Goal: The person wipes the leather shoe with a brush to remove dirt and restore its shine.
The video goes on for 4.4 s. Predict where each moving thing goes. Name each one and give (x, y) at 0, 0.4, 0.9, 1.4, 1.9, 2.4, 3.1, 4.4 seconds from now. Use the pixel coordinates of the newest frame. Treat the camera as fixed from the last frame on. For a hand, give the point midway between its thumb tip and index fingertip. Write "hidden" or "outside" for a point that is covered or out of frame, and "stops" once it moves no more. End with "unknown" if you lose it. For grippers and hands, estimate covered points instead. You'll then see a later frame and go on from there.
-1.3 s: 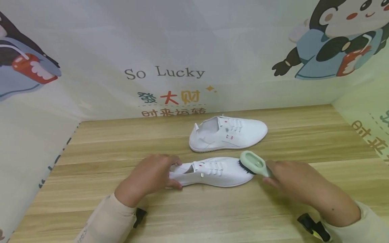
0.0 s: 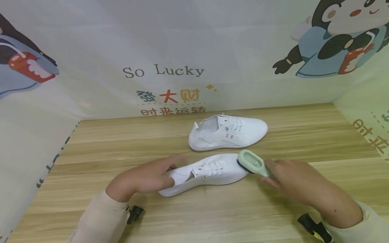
white leather shoe: (205, 173) (205, 173) (202, 177) (211, 170) (217, 171) (214, 171) (214, 173) (214, 175)
light green shoe brush: (258, 167) (257, 167) (256, 168) (258, 161) (254, 165) (252, 162) (223, 168) (225, 171)
left hand: (177, 167) (179, 170) (181, 172) (189, 159) (191, 158) (180, 161) (180, 160) (180, 164)
right hand: (253, 171) (252, 172) (251, 172) (253, 165) (250, 168) (247, 161) (223, 167) (224, 169)

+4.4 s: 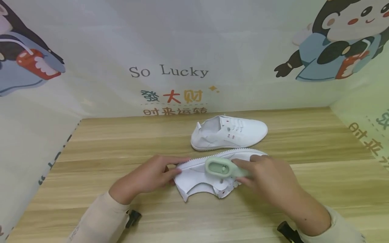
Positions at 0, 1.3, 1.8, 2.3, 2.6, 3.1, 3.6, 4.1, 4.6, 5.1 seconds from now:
light green shoe brush: (228, 169) (244, 164) (241, 165) (233, 172) (225, 174) (208, 179) (219, 174) (243, 164) (260, 162) (252, 164)
right hand: (226, 168) (241, 164) (239, 165) (232, 170) (224, 172) (209, 174) (218, 170) (240, 164) (257, 163) (249, 164)

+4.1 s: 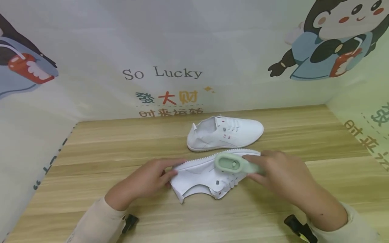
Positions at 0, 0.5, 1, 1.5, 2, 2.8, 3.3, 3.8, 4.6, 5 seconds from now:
light green shoe brush: (239, 165) (255, 162) (248, 164) (235, 167) (225, 172) (216, 177) (238, 167) (251, 164) (234, 168) (231, 170)
right hand: (236, 165) (253, 163) (245, 164) (233, 167) (224, 169) (216, 173) (236, 166) (247, 163) (233, 167) (229, 167)

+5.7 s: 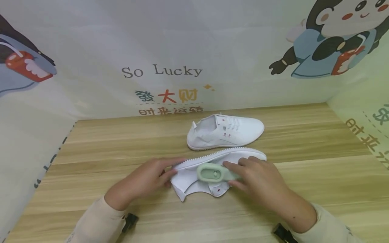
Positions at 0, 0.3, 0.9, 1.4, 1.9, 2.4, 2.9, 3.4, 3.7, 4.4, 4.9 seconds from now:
white leather shoe: (215, 172) (214, 173) (213, 173) (214, 174) (214, 174) (212, 173) (213, 165) (214, 162) (216, 162) stops
light green shoe brush: (221, 174) (213, 176) (234, 167) (246, 162) (247, 158) (248, 152) (246, 142) (246, 139) (246, 140) (248, 140) (284, 145)
left hand: (180, 162) (179, 163) (180, 163) (179, 162) (179, 161) (177, 162) (177, 157) (179, 155) (182, 156) (177, 153) (156, 155)
right hand: (219, 171) (215, 174) (234, 165) (246, 160) (245, 157) (244, 152) (244, 144) (244, 141) (244, 141) (245, 143) (276, 149)

